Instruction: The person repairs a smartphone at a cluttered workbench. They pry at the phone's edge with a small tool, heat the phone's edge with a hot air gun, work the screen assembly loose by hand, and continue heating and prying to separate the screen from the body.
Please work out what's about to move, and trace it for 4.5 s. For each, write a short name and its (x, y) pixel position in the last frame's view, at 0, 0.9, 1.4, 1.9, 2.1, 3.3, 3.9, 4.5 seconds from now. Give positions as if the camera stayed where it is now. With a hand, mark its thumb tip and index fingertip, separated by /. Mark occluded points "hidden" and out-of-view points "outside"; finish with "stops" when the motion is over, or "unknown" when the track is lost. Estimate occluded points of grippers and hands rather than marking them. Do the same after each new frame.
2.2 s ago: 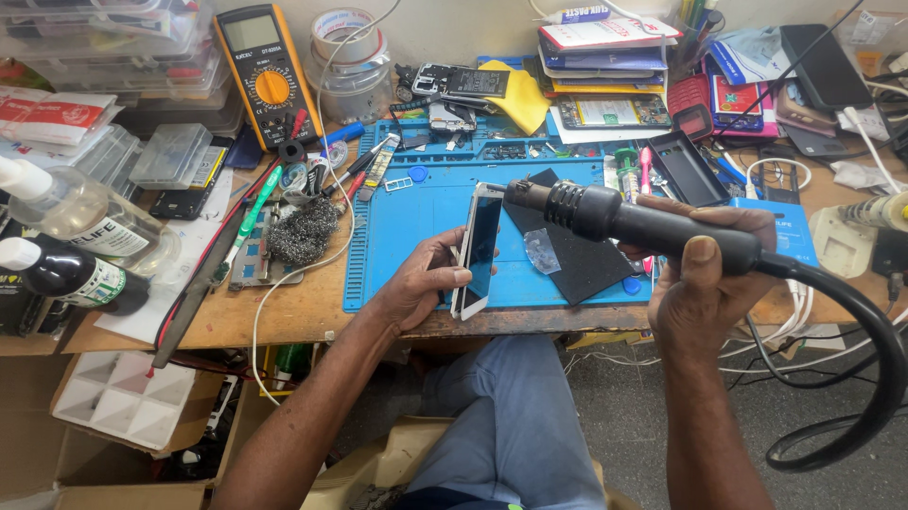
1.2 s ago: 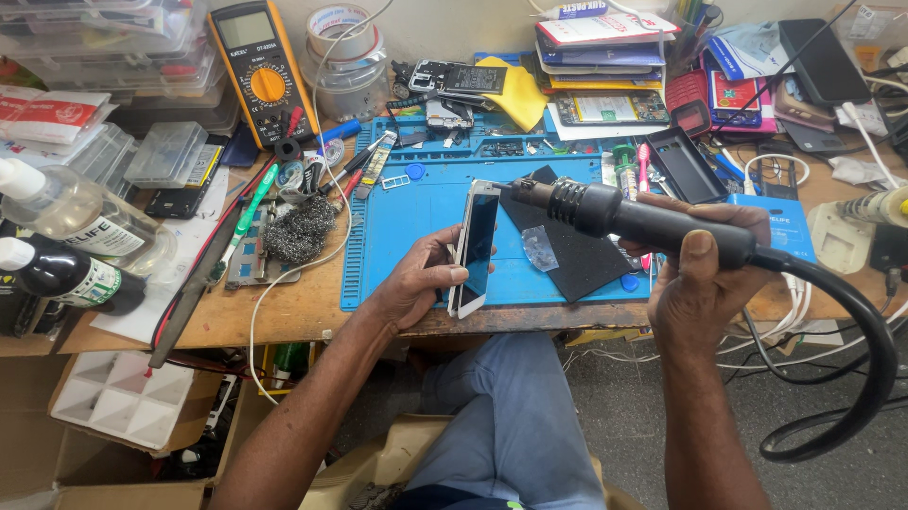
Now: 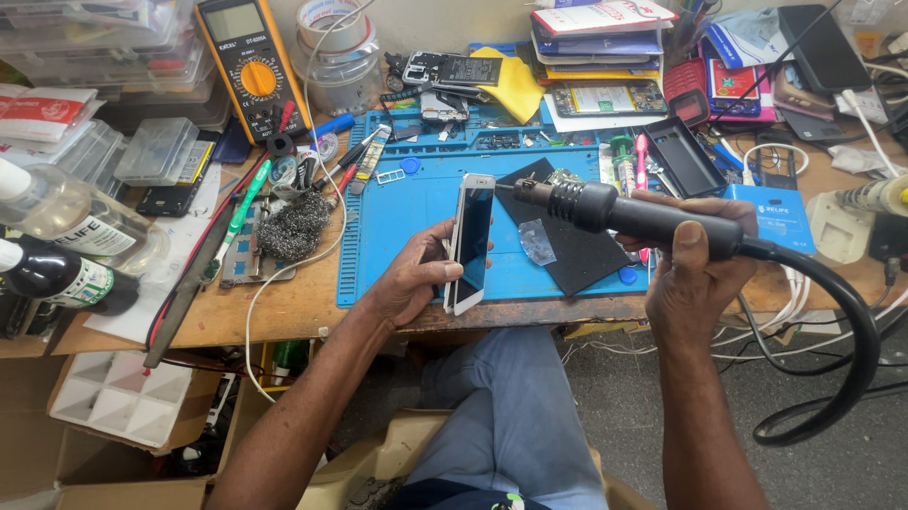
white smartphone: (471, 244) (473, 245) (473, 245) (474, 246) (473, 245) (469, 222) (452, 233) (453, 226)
black hot air gun: (634, 217) (637, 224) (638, 225) (638, 225) (639, 225) (655, 221) (622, 203) (598, 198)
left hand: (457, 273)/(482, 229) (460, 272)/(485, 222) (461, 272)/(484, 222) (461, 273)/(484, 222) (462, 274)/(484, 223) (477, 267)/(461, 201) (444, 267)/(464, 210) (450, 252)/(459, 213)
right hand: (690, 226)/(693, 209) (703, 237)/(703, 216) (701, 239)/(700, 219) (702, 241)/(704, 218) (703, 240)/(704, 217) (733, 238)/(722, 220) (688, 217)/(685, 198) (661, 206)/(658, 188)

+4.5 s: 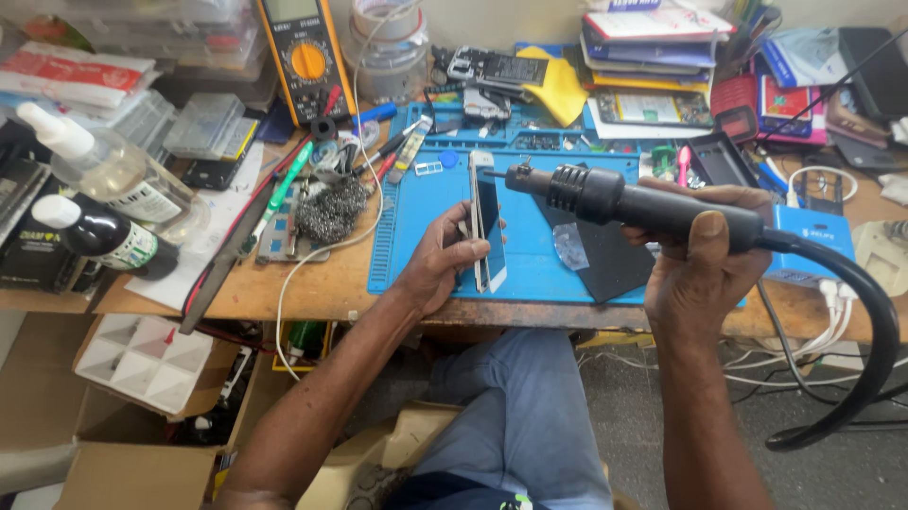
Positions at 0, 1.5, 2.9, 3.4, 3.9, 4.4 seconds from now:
right hand: (711, 220)/(705, 201) (703, 201)/(700, 185) (697, 204)/(696, 188) (701, 208)/(698, 193) (710, 216)/(704, 195) (719, 212)/(711, 195)

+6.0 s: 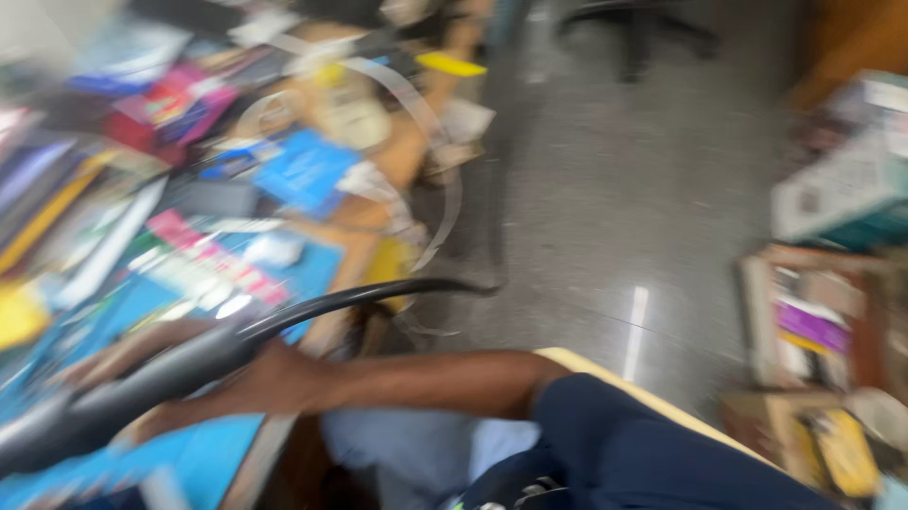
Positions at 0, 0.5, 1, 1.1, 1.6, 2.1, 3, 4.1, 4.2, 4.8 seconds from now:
white smartphone: (106, 496) (116, 487) (123, 485) (120, 486) (125, 480) (124, 487) (122, 487) (127, 483) stops
black hot air gun: (92, 415) (193, 344) (204, 385) (201, 385) (194, 378) (189, 356) (191, 338) (206, 378) (206, 376) (194, 359)
left hand: (189, 454)/(108, 446) outside/(92, 455) outside/(96, 450) outside/(93, 449) outside/(91, 445) outside/(84, 446) outside/(89, 448) outside/(88, 445) outside/(89, 442) outside/(86, 446)
right hand: (162, 428)/(144, 386) (191, 361)/(185, 310) (210, 402)/(202, 350) (209, 403)/(199, 351) (201, 399)/(193, 345) (190, 373)/(189, 322) (191, 353)/(184, 302) (213, 399)/(203, 344) (213, 396)/(202, 341) (197, 379)/(188, 324)

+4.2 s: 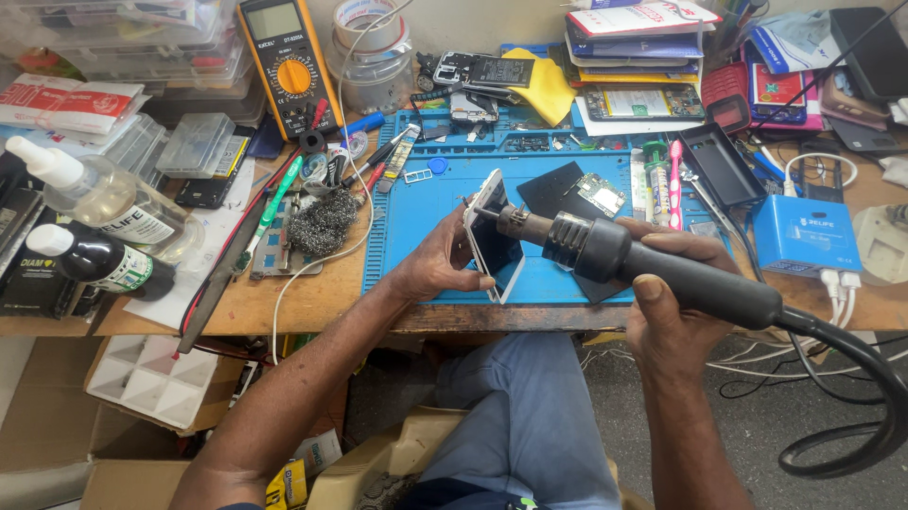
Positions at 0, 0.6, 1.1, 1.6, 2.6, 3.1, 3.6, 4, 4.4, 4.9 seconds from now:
black hot air gun: (641, 265) (647, 249) (653, 232) (652, 232) (640, 264) (646, 260) stops
right hand: (641, 280)/(660, 247) (645, 262)/(666, 229) (650, 241)/(673, 211) (651, 241)/(672, 213) (642, 277)/(657, 245) (645, 275)/(665, 241) stops

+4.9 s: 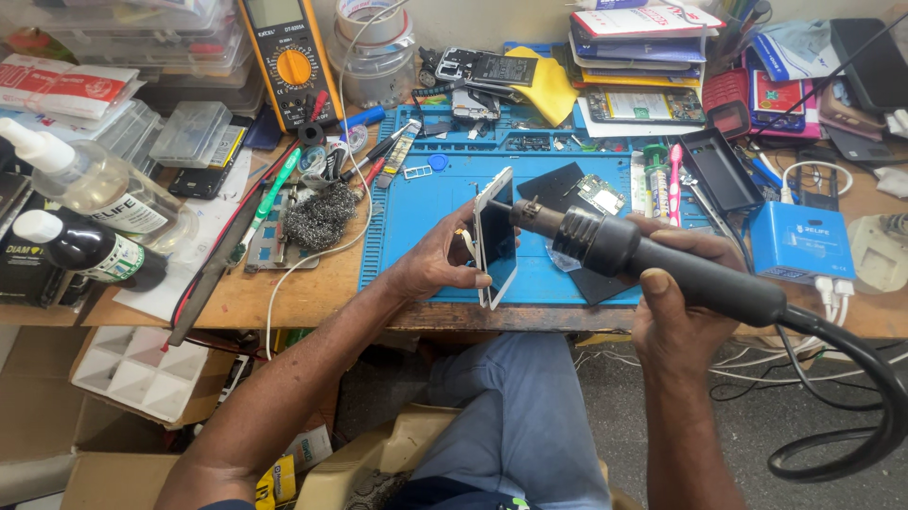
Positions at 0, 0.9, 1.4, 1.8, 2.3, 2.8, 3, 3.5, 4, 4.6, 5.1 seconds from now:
white smartphone: (495, 238) (496, 239) (496, 241) (492, 242) (443, 230) (444, 223) (441, 220) (452, 216) (482, 231) (479, 224) (432, 221)
black hot air gun: (650, 261) (657, 240) (658, 242) (660, 234) outside hidden hidden hidden hidden hidden hidden
small shiny pry card: (562, 259) (562, 259) (562, 259) (562, 259) (562, 259) (562, 259) (562, 259) (562, 259) (562, 259) (544, 208) (509, 198)
left hand: (486, 284)/(506, 199) (483, 289)/(510, 210) (484, 287)/(511, 212) (481, 288)/(506, 211) (450, 284)/(465, 217) (442, 266)/(450, 210) (439, 267)/(446, 208) (458, 272)/(468, 201) (476, 279)/(486, 205) (469, 262)/(494, 198) (396, 252)/(475, 197)
right hand: (647, 274)/(669, 243) (656, 250)/(678, 221) (658, 256)/(679, 225) (656, 241)/(672, 217) outside outside outside (715, 319)/(722, 300) (551, 268)/(566, 221) (537, 216)/(538, 204) (504, 218)/(507, 215)

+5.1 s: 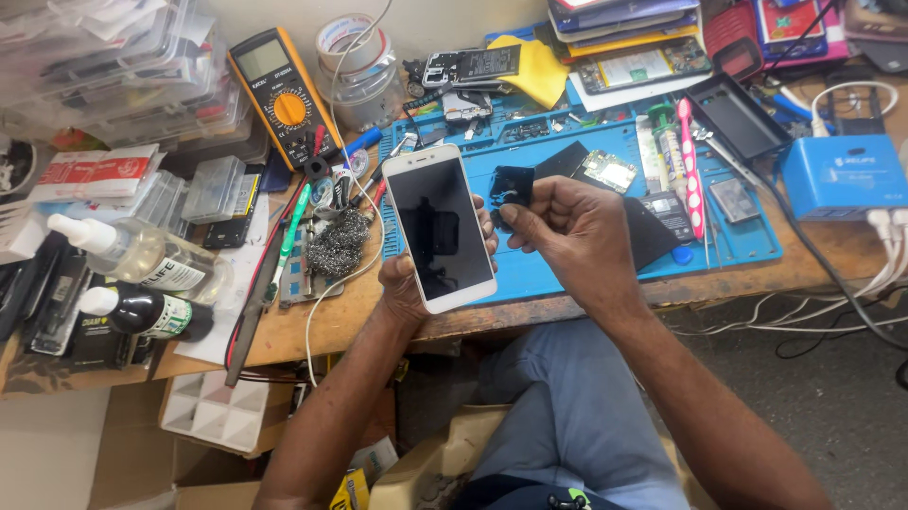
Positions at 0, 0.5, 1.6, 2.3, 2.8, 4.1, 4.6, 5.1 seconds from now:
white smartphone: (440, 228) (480, 215) (478, 203) (478, 217) (478, 210) (493, 201) (495, 204) (499, 211)
small shiny pry card: (511, 191) (501, 219) (492, 217) (517, 236) (511, 256) (505, 209) (507, 209) (512, 212)
left hand: (408, 266)/(479, 196) (486, 248)/(487, 193) (507, 254)/(484, 194) (500, 256)/(481, 194) (496, 245)/(478, 196) (526, 256)/(487, 191) (530, 263)/(489, 191) (531, 263)/(493, 197)
right hand: (510, 212)/(513, 208) (504, 231)/(508, 224) (494, 228)/(504, 228) (514, 246)/(525, 243) (510, 262)/(522, 259) (496, 218)/(505, 223) (499, 220)/(507, 222) (506, 221)/(516, 224)

